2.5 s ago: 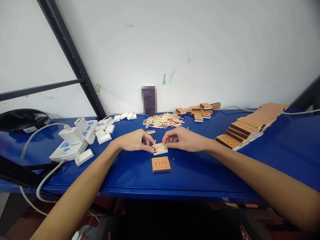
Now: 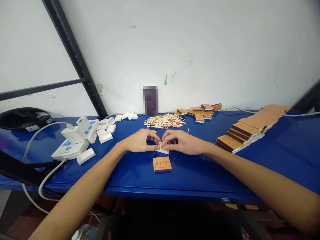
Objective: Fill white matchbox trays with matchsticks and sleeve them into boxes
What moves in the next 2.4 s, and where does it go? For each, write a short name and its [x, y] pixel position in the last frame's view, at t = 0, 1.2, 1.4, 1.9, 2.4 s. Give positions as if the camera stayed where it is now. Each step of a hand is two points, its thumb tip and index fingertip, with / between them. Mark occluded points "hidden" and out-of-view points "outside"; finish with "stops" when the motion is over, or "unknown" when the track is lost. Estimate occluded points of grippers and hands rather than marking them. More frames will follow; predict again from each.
white tray filled with matches: [162, 148] [158, 141] stops
orange printed matchbox sleeve: [162, 164] [171, 141] stops
left hand: [160, 149]/[163, 145] [157, 146]/[159, 140] stops
right hand: [163, 148]/[161, 149] [173, 146]/[175, 140] [173, 148]/[174, 141] [173, 147]/[172, 140] [170, 147]/[169, 140]

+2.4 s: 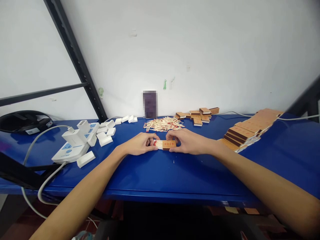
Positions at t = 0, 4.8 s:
orange printed matchbox sleeve: [169, 144] [186, 153]
right hand: [169, 150]/[168, 144] [158, 136]/[154, 137]

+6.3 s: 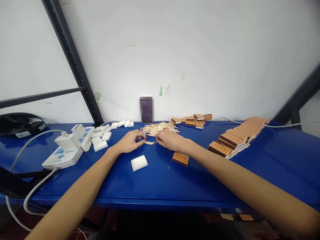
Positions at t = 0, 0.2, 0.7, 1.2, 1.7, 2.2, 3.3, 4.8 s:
small bunch of red-tipped matchsticks: [150, 143] [150, 144] [154, 147] [154, 147] [154, 148] [152, 148] stops
left hand: [146, 141]/[146, 140] [146, 142]/[147, 143] [149, 147]/[149, 148] [147, 148]/[148, 149] [144, 149]/[147, 150] [143, 149]/[143, 150] [146, 143]/[152, 144] [139, 141]/[144, 141]
right hand: [160, 141]/[160, 144] [159, 141]/[159, 145] [163, 146]/[160, 150] [164, 144]/[160, 146] [166, 143]/[160, 145] [164, 143]/[161, 146] [155, 148]/[151, 150] [162, 144]/[163, 146]

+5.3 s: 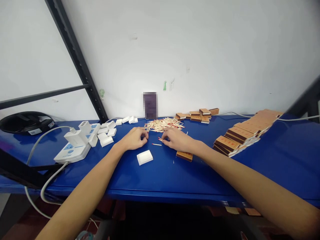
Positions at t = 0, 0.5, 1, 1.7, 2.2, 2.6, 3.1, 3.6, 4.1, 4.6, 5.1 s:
left hand: [145, 139]/[148, 141] [147, 139]/[152, 140] [157, 147]/[157, 141] [158, 146]/[157, 144] [158, 146]/[157, 144] [160, 147]/[158, 145] [154, 137]/[156, 136] [154, 137]/[155, 139] [152, 137]/[153, 137] [152, 136]/[154, 134] [153, 136]/[154, 139]
right hand: [162, 140]/[162, 142] [166, 133]/[163, 136] [187, 132]/[185, 135] [181, 130]/[178, 130] [181, 131]/[178, 131] [170, 136]/[169, 137] [167, 134]/[162, 135] [165, 137]/[163, 139] [165, 137]/[166, 139] [162, 137]/[163, 139] [161, 135]/[161, 137]

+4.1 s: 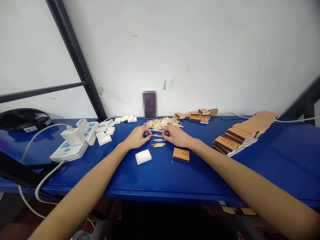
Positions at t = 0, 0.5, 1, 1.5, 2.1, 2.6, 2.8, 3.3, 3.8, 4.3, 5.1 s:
left hand: [150, 136]/[152, 136] [150, 135]/[153, 133] [152, 135]/[153, 139] [149, 136]/[157, 136] [137, 129]/[144, 126] [142, 132]/[144, 133] [140, 131]/[142, 133] [136, 131]/[139, 131] [138, 128]/[141, 128] [135, 130]/[137, 132] [154, 140]/[157, 140]
right hand: [163, 136]/[165, 139] [161, 136]/[162, 139] [160, 135]/[160, 136] [158, 135]/[156, 138] [157, 134]/[151, 137] unknown

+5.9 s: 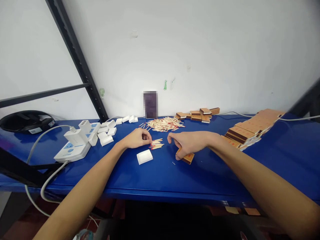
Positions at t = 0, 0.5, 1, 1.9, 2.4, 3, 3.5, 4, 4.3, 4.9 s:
orange printed matchbox sleeve: [186, 157] hidden hidden hidden hidden hidden [186, 142] stops
left hand: [152, 142]/[151, 144] [157, 137]/[155, 140] [156, 138]/[155, 140] [145, 137]/[145, 138] [144, 136]/[145, 137] [149, 131]/[147, 130] [146, 132]/[147, 133] [149, 136]/[153, 138] [141, 127]/[146, 125] [143, 130]/[145, 128]
right hand: [178, 158]/[171, 145] [165, 139]/[163, 139] [163, 139]/[162, 141] [170, 137]/[165, 138] [162, 135]/[163, 138] [168, 142]/[166, 140] [184, 137]/[179, 135] [166, 136]/[162, 135] [166, 136]/[160, 135] [161, 141]/[155, 141]

